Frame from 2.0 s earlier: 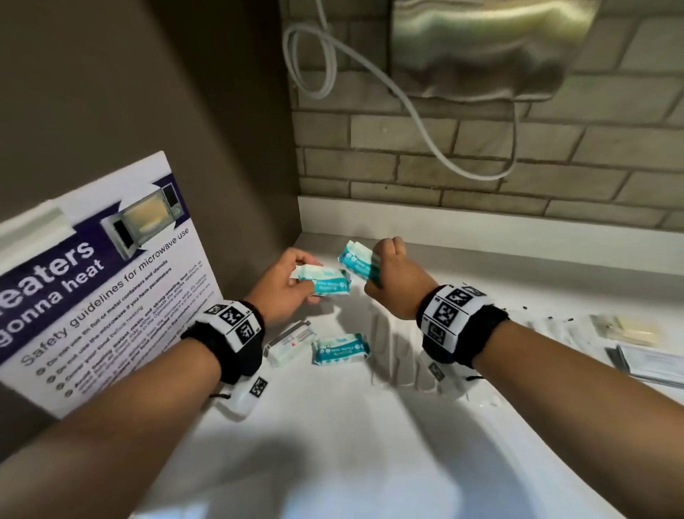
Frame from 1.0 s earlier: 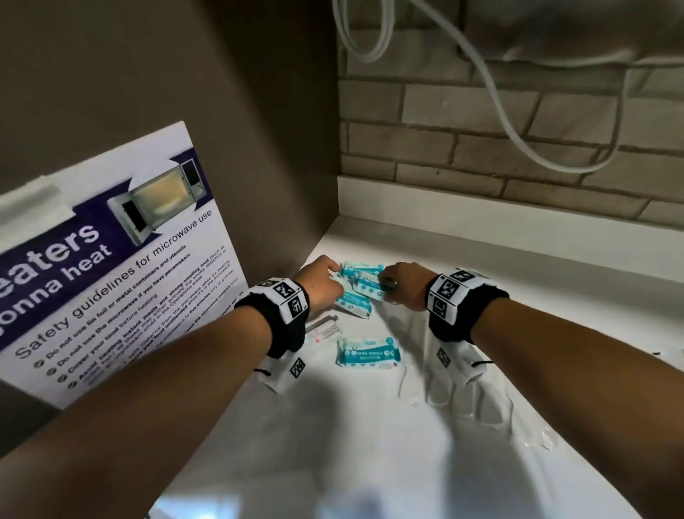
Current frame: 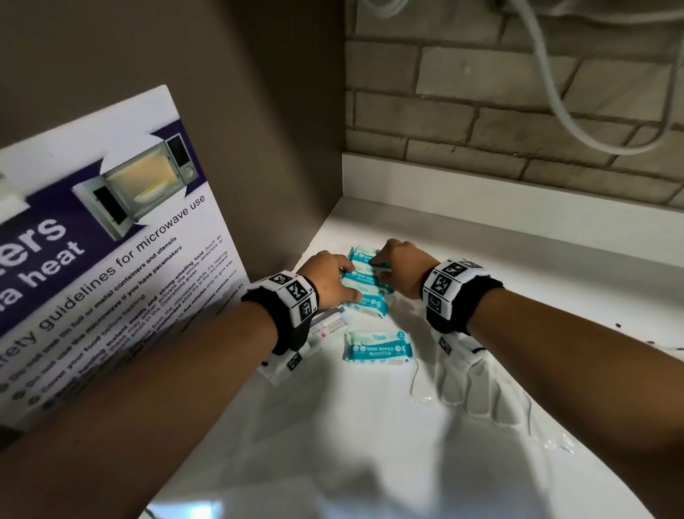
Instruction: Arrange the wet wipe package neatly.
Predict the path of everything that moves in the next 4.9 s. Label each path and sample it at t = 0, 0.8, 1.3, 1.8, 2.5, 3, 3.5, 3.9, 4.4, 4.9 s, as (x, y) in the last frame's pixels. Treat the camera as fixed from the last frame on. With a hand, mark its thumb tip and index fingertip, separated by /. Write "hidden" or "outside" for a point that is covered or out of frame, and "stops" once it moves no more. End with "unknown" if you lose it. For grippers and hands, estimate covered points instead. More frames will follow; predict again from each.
teal and white wet wipe pack: (328, 322) (328, 318) (337, 312) (341, 326) (346, 316) (341, 312) (334, 313) (336, 308) (353, 317) (353, 317)
teal and white wet wipe pack: (377, 347) (368, 343) (375, 338) (346, 370) (339, 340) (336, 340) (332, 340) (335, 339) (339, 344) (339, 344)
left hand: (361, 296)/(351, 267) (330, 363)/(316, 315) (319, 299)/(322, 311) (334, 313)/(330, 324) (346, 304)/(329, 296) (328, 305)/(328, 310) (330, 309)/(330, 309) (324, 291)/(326, 288) (346, 254)/(351, 245) (345, 261)/(360, 257)
right hand: (378, 272)/(373, 258) (382, 362)/(377, 336) (391, 360)/(383, 328) (352, 397)/(350, 351) (343, 361)/(357, 314) (345, 353)/(342, 318) (341, 348)/(327, 337) (340, 344)/(331, 322) (376, 290)/(381, 250) (376, 291)/(376, 279)

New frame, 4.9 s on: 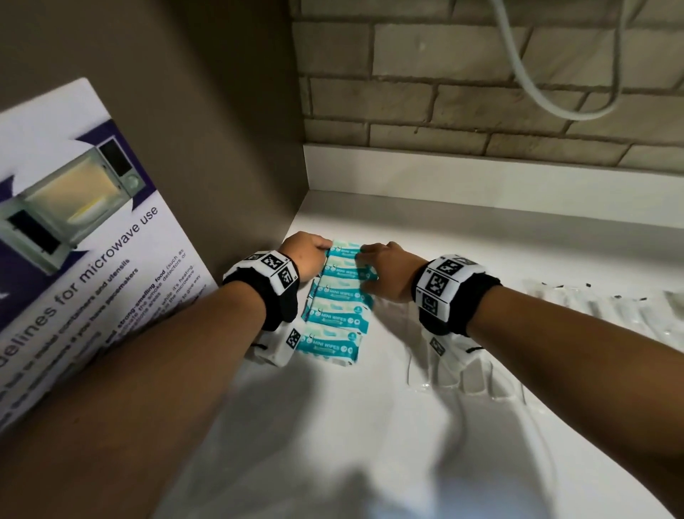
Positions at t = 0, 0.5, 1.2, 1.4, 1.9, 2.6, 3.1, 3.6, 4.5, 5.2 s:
teal and white wet wipe pack: (343, 291) (343, 291) (343, 291) (343, 291) (343, 291) (362, 299) (366, 298) (365, 297) (360, 301) (355, 302)
teal and white wet wipe pack: (346, 270) (347, 270) (342, 270) (341, 271) (350, 272) (362, 272) (364, 275) (364, 274) (356, 273) (352, 271)
teal and white wet wipe pack: (337, 315) (337, 315) (345, 316) (340, 316) (348, 317) (356, 321) stops
teal and white wet wipe pack: (328, 345) (328, 345) (328, 345) (328, 345) (337, 347) (348, 349) stops
left hand: (321, 258)/(336, 251) (323, 258)/(335, 251) (346, 322)/(329, 281) (341, 342)/(327, 308) (349, 343)/(344, 306) (355, 304)/(338, 283) (358, 291)/(345, 262) (353, 291)/(346, 265) (348, 307)/(331, 296) (342, 313)/(328, 291)
right hand: (358, 285)/(356, 272) (361, 282)/(347, 262) (349, 280)/(347, 262) (348, 281)/(350, 271) (359, 284)/(358, 272) (372, 278)/(368, 267) (366, 265)/(361, 254) (366, 264)/(358, 250) (365, 293)/(354, 287) (360, 297)/(357, 295)

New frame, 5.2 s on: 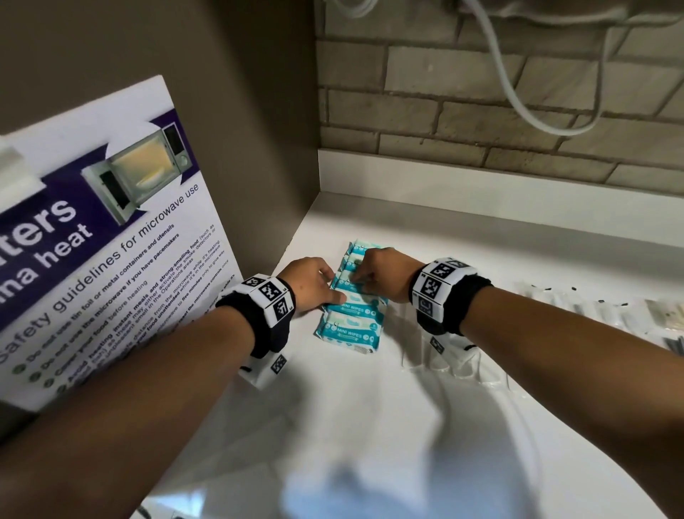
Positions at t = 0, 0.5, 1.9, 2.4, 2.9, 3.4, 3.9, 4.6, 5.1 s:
left hand: (345, 300)/(334, 281) (354, 326)/(330, 291) (358, 290)/(343, 271) (418, 356)/(409, 313) (407, 354)/(398, 314) (405, 349)/(398, 308) (442, 354)/(435, 306) (437, 361)/(432, 314) (436, 360)/(431, 313)
right hand: (363, 286)/(360, 286) (355, 306)/(344, 290) (399, 294)/(388, 281) (437, 354)/(437, 323) (430, 363)/(431, 346) (430, 365)/(430, 352) (466, 369)/(458, 342) (463, 375)/(464, 366) (461, 373)/(461, 361)

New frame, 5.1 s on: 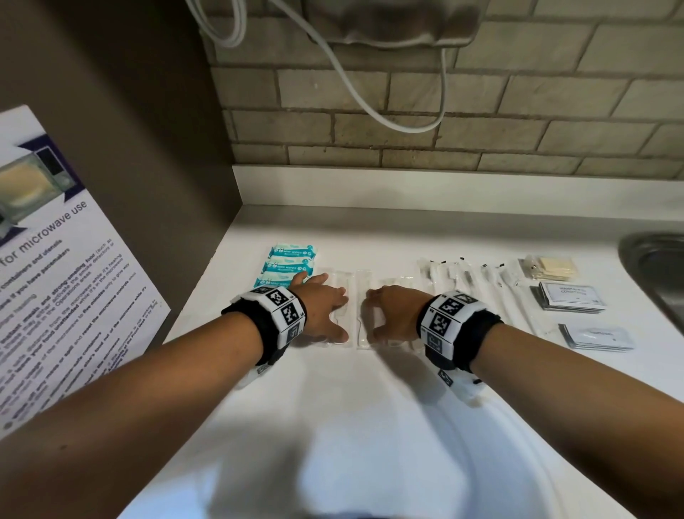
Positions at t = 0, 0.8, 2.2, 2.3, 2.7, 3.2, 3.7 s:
left hand: (350, 335)/(346, 298) (375, 335)/(370, 300) (397, 337)/(389, 302) (397, 337)/(388, 302) (397, 336)/(386, 303) (448, 326)/(441, 288) (455, 336)/(441, 297)
right hand: (370, 341)/(369, 332) (392, 346)/(389, 325) (414, 345)/(411, 322) (414, 344)/(411, 322) (416, 347)/(415, 326) (466, 336)/(459, 298) (466, 337)/(462, 310)

